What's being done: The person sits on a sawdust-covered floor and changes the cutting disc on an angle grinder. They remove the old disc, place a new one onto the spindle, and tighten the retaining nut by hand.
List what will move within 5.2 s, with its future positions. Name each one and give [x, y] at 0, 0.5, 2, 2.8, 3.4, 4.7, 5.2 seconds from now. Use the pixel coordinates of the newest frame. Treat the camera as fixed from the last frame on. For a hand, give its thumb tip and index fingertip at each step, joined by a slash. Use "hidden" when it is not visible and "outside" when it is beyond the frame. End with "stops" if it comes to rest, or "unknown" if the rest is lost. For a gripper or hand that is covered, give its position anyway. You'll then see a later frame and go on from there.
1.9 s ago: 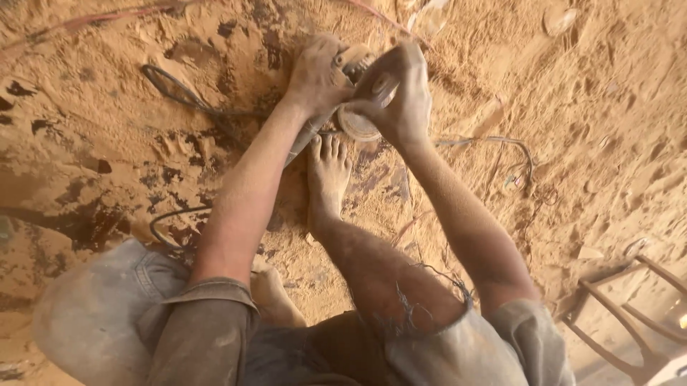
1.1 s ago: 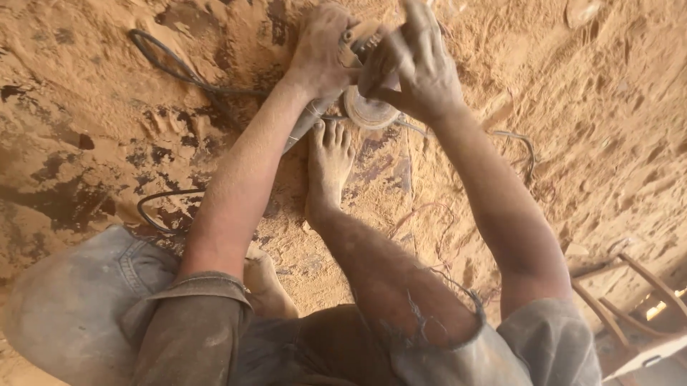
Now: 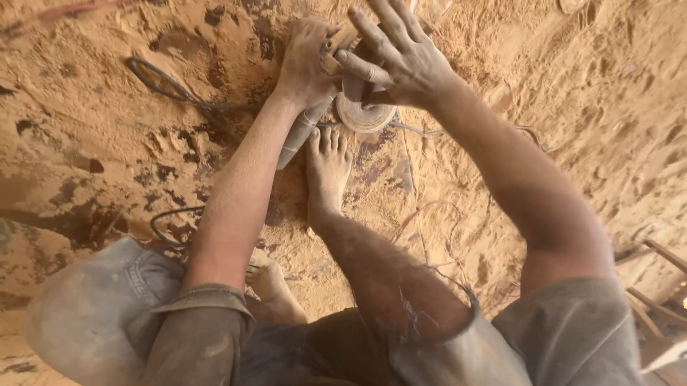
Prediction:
angle grinder: [316, 107] [319, 106] [312, 108] [305, 102] [289, 98] [313, 111] [311, 115]
dark purple abrasive disc: [365, 66] [375, 55] [355, 60] [367, 65] [340, 35] [375, 59] [352, 56]
left hand: [360, 65]/[338, 37] [362, 66]/[339, 33] [359, 65]/[342, 43] [350, 87]/[340, 38] [325, 80]/[312, 20] [360, 78]/[336, 34] [358, 73]/[339, 37]
right hand: [359, 109]/[350, 47] [348, 58]/[417, 13] [349, 112]/[338, 25] [407, 70]/[441, 39] [371, 69]/[364, 62] [407, 45]/[433, 9] [339, 81]/[332, 13]

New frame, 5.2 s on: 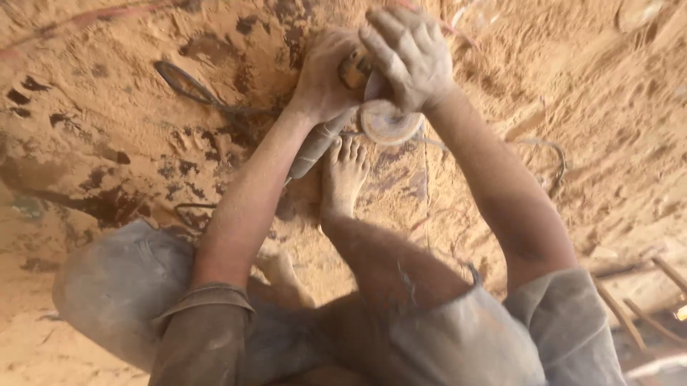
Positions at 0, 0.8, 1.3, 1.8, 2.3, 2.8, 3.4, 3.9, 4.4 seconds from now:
angle grinder: [333, 123] [332, 132] [325, 116] [320, 98] [332, 123] [354, 116] [320, 83] [323, 81] [322, 73]
dark purple abrasive disc: [382, 73] [397, 76] [388, 64] [362, 32] [358, 25] [393, 32] [370, 17] [372, 18] [372, 11]
worn dusty brown disc: [391, 119] [391, 119] [391, 119] [391, 119] [391, 119] [391, 119] [386, 101] [416, 112] [406, 112]
left hand: [386, 85]/[370, 46] [381, 98]/[366, 53] [368, 87]/[358, 36] [328, 112]/[292, 68] [340, 175]/[312, 116] [359, 162]/[325, 117] [313, 115]/[291, 78] [316, 112]/[293, 72] [317, 106]/[294, 54]
right hand: [365, 96]/[366, 27] [380, 87]/[424, 16] [400, 66]/[429, 39] [358, 106]/[354, 87] [374, 114]/[336, 89] [391, 103]/[351, 82] [383, 109]/[422, 96] [415, 125]/[418, 127] [408, 116]/[411, 108]

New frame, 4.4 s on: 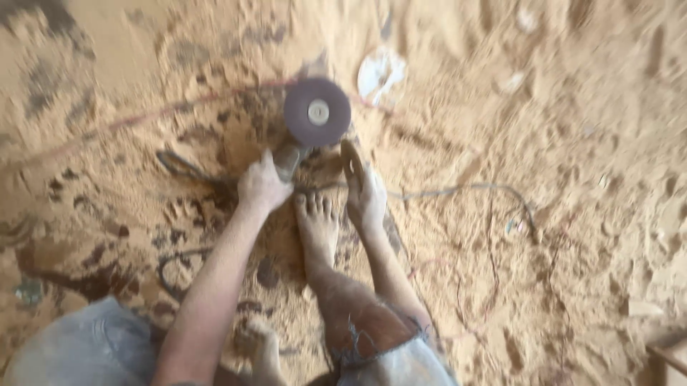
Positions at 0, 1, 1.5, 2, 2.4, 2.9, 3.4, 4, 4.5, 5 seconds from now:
angle grinder: [289, 158] [295, 154] [298, 153] [297, 153] [298, 153] [293, 155] [295, 155] [296, 153] [299, 150] [301, 148]
dark purple abrasive disc: [318, 112] [326, 111] [329, 110] [329, 109] [329, 109] [327, 114] [327, 112] [329, 110] [332, 108] [334, 108]
worn dusty brown disc: [352, 166] [359, 135] [359, 135] [357, 136] [397, 145] [359, 188] [360, 180] [361, 130] stops
right hand: [358, 173]/[359, 167] [359, 147]/[359, 142] [357, 145]/[358, 143] [356, 147]/[357, 142] [398, 159]/[405, 152] [385, 187]/[386, 188] [379, 187]/[385, 182] [367, 149]/[372, 152] stops

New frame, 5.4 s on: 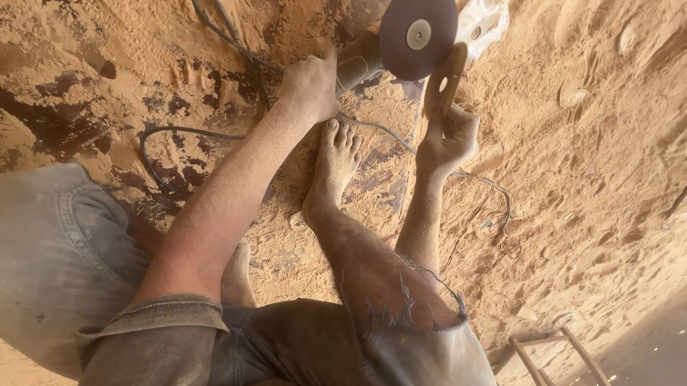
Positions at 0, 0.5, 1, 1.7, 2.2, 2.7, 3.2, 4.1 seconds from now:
dark purple abrasive disc: [419, 34] [419, 34] [407, 49] [410, 34] [411, 34] stops
worn dusty brown disc: [444, 83] [445, 96] [392, 133] [433, 105] [442, 85] [449, 79] [475, 100] [445, 85]
right hand: [441, 105]/[445, 111] [442, 122]/[455, 123] [405, 141]/[409, 131] [437, 119]/[447, 116] [436, 100]/[437, 106] [445, 95]/[445, 101] [473, 117]/[472, 124] [446, 102]/[443, 107]

